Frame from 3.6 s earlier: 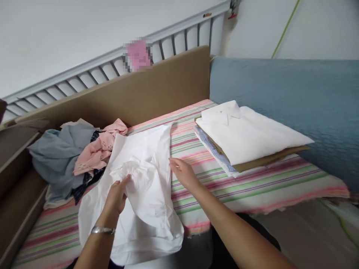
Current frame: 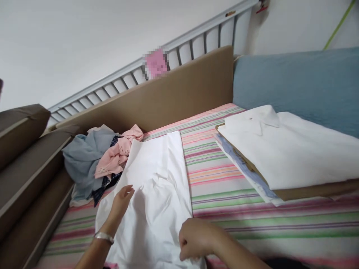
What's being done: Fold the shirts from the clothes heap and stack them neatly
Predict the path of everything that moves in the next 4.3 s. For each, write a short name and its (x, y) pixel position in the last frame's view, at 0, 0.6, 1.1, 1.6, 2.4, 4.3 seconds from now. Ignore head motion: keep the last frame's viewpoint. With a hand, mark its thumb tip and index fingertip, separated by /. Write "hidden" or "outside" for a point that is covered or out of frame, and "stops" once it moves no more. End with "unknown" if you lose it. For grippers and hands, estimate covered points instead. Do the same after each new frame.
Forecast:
white shirt with neck ties: (154, 198) (156, 201) (156, 199) (152, 204) (145, 206) (144, 192)
left hand: (135, 188)/(134, 185) (146, 190)/(142, 194) (144, 182)/(141, 177) (168, 207)/(162, 191) (90, 218)/(96, 222) (143, 234)/(150, 217)
right hand: (183, 258)/(184, 257) (176, 245)/(179, 243) (178, 244)/(186, 249) (170, 223)/(168, 200) (171, 241)/(166, 219) (144, 155)/(144, 148)

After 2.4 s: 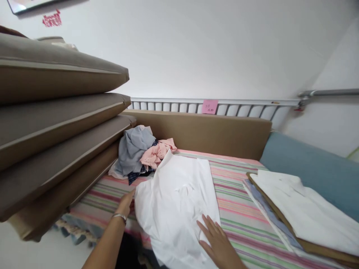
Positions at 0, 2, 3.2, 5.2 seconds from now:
white shirt with neck ties: (179, 203) (181, 192) (184, 208) (189, 196)
left hand: (137, 189)/(138, 194) (186, 220)/(190, 212) (177, 221)/(179, 205) (183, 155)/(181, 154)
right hand: (202, 241)/(197, 222) (181, 164)/(181, 159) (180, 202)/(180, 192) unknown

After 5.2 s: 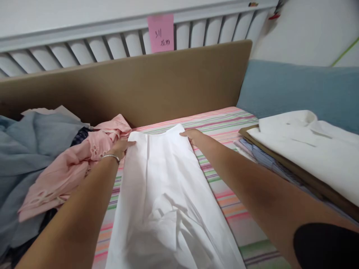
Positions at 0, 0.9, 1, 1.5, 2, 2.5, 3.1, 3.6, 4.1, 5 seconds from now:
white shirt with neck ties: (168, 209) (169, 242) (169, 246) (173, 248) (173, 239) (172, 244) (165, 230) outside outside (179, 263)
left hand: (140, 141)/(137, 140) (104, 219)/(120, 203) (105, 212)/(119, 194) (152, 190)/(146, 173) (131, 176)/(133, 170) (134, 175)/(133, 171) (106, 144)/(103, 145) outside outside (110, 255)/(106, 230)

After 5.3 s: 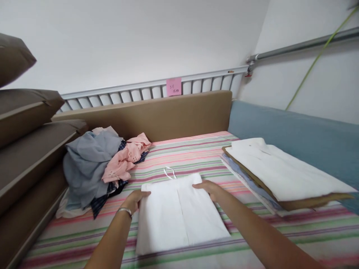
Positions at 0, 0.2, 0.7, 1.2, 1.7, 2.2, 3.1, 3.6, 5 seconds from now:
white shirt with neck ties: (179, 213) (177, 200) (180, 224) (183, 223) (182, 223) (182, 221) (179, 230) (176, 231) (178, 227)
left hand: (153, 193)/(151, 193) (147, 184)/(146, 180) (137, 259)/(139, 255) (150, 240)/(146, 243) (148, 237)/(140, 220) (185, 253)/(188, 231) (138, 236)/(140, 231) (150, 244)/(149, 246) (140, 247)/(142, 225)
right hand: (193, 187)/(192, 187) (194, 174)/(193, 171) (235, 245)/(227, 251) (220, 225)/(217, 220) (210, 206)/(214, 214) (208, 197)/(208, 201) (201, 231)/(198, 213) (166, 214)/(161, 212) (145, 204)/(147, 205)

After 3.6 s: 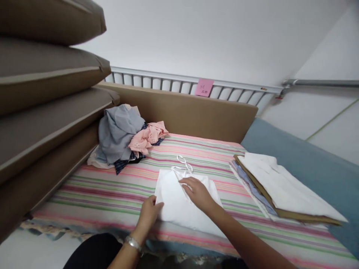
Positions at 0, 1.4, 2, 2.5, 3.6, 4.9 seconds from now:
left hand: (161, 203)/(160, 205) (154, 203)/(156, 189) (154, 201)/(157, 196) (175, 207)/(174, 191) (175, 207)/(174, 192) (176, 210)/(173, 193)
right hand: (184, 185)/(178, 183) (159, 176)/(160, 178) (157, 190)/(156, 180) (187, 173)/(176, 170) (205, 169)/(205, 170) (192, 169)/(188, 169)

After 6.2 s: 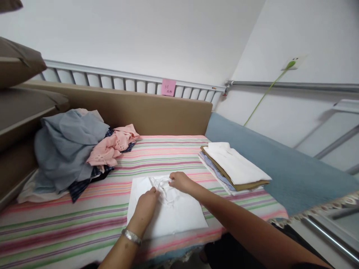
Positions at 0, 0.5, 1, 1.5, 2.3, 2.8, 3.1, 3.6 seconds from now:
left hand: (155, 197)/(160, 196) (157, 193)/(161, 196) (155, 193)/(160, 195) (154, 195)/(160, 191) (154, 197)/(158, 199) (159, 202)/(166, 193) (172, 220)/(174, 198) (171, 218)/(175, 198)
right hand: (170, 185)/(173, 183) (165, 200)/(164, 199) (163, 192)/(155, 192) (155, 181)/(153, 187) (161, 189)/(165, 197) (166, 178)/(165, 179) (165, 178)/(166, 176) (159, 181)/(158, 177)

